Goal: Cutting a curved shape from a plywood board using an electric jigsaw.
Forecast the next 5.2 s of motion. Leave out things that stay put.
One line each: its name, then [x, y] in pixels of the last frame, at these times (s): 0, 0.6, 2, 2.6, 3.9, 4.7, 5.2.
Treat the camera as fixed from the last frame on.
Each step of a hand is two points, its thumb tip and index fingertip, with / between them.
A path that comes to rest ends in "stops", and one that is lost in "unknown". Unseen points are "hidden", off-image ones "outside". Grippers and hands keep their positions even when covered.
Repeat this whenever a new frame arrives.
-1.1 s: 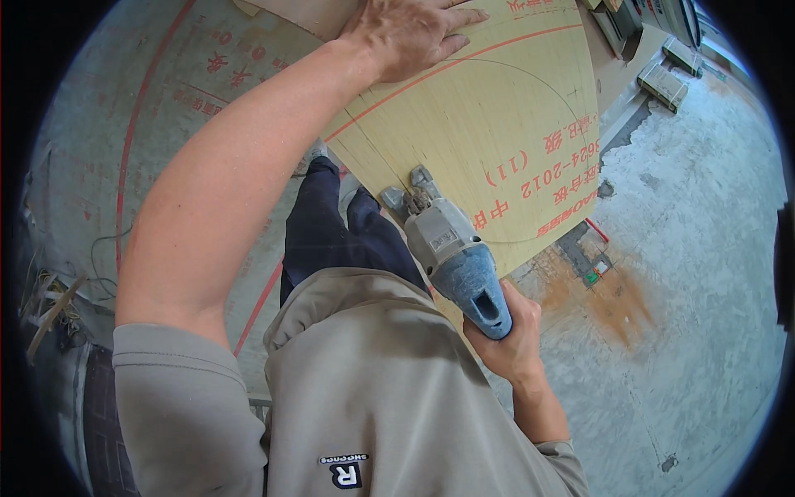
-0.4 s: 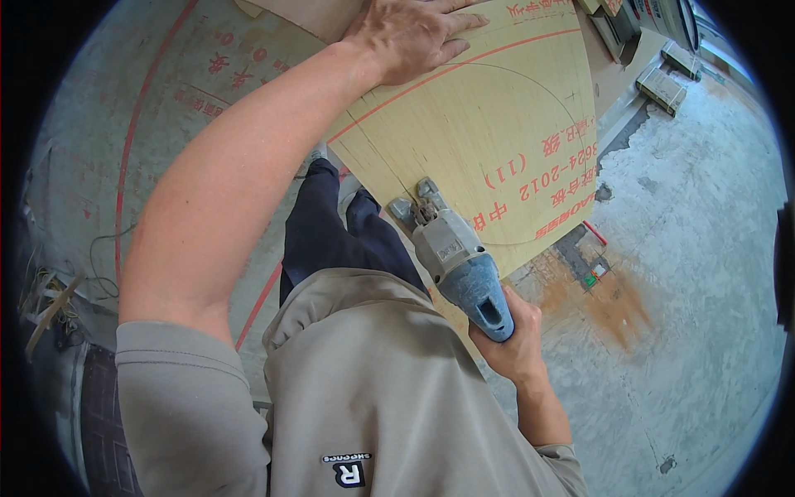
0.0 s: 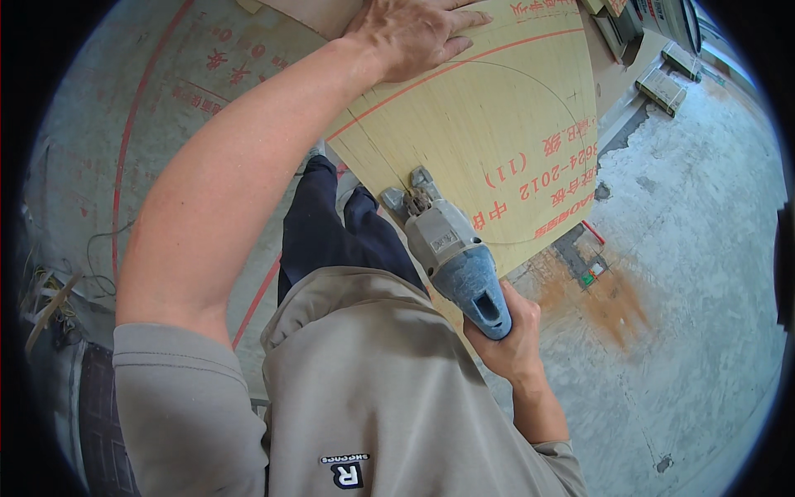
blue and grey electric jigsaw: [452, 252] [449, 249] [447, 248] [442, 244] [449, 251] [443, 241] [438, 237]

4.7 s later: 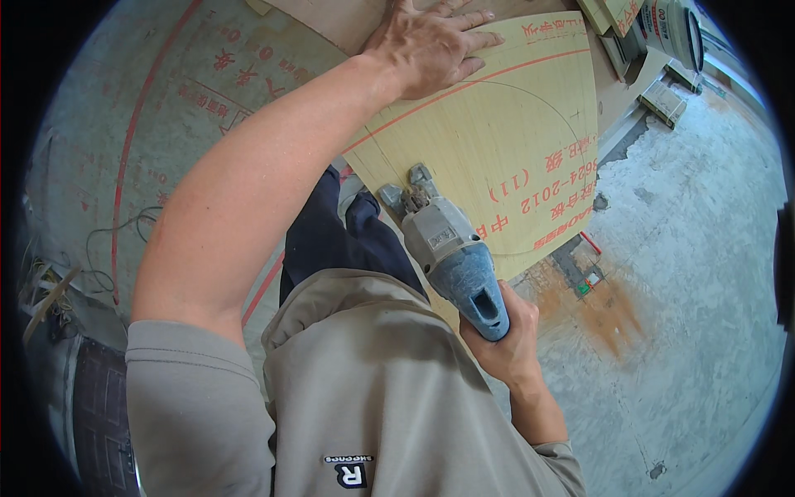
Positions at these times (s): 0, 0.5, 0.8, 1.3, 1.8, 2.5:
right hand: [463, 321]/[476, 300] [464, 313]/[474, 297] [464, 311]/[474, 296] [460, 310]/[472, 294] [462, 321]/[474, 305] [448, 312]/[460, 289]

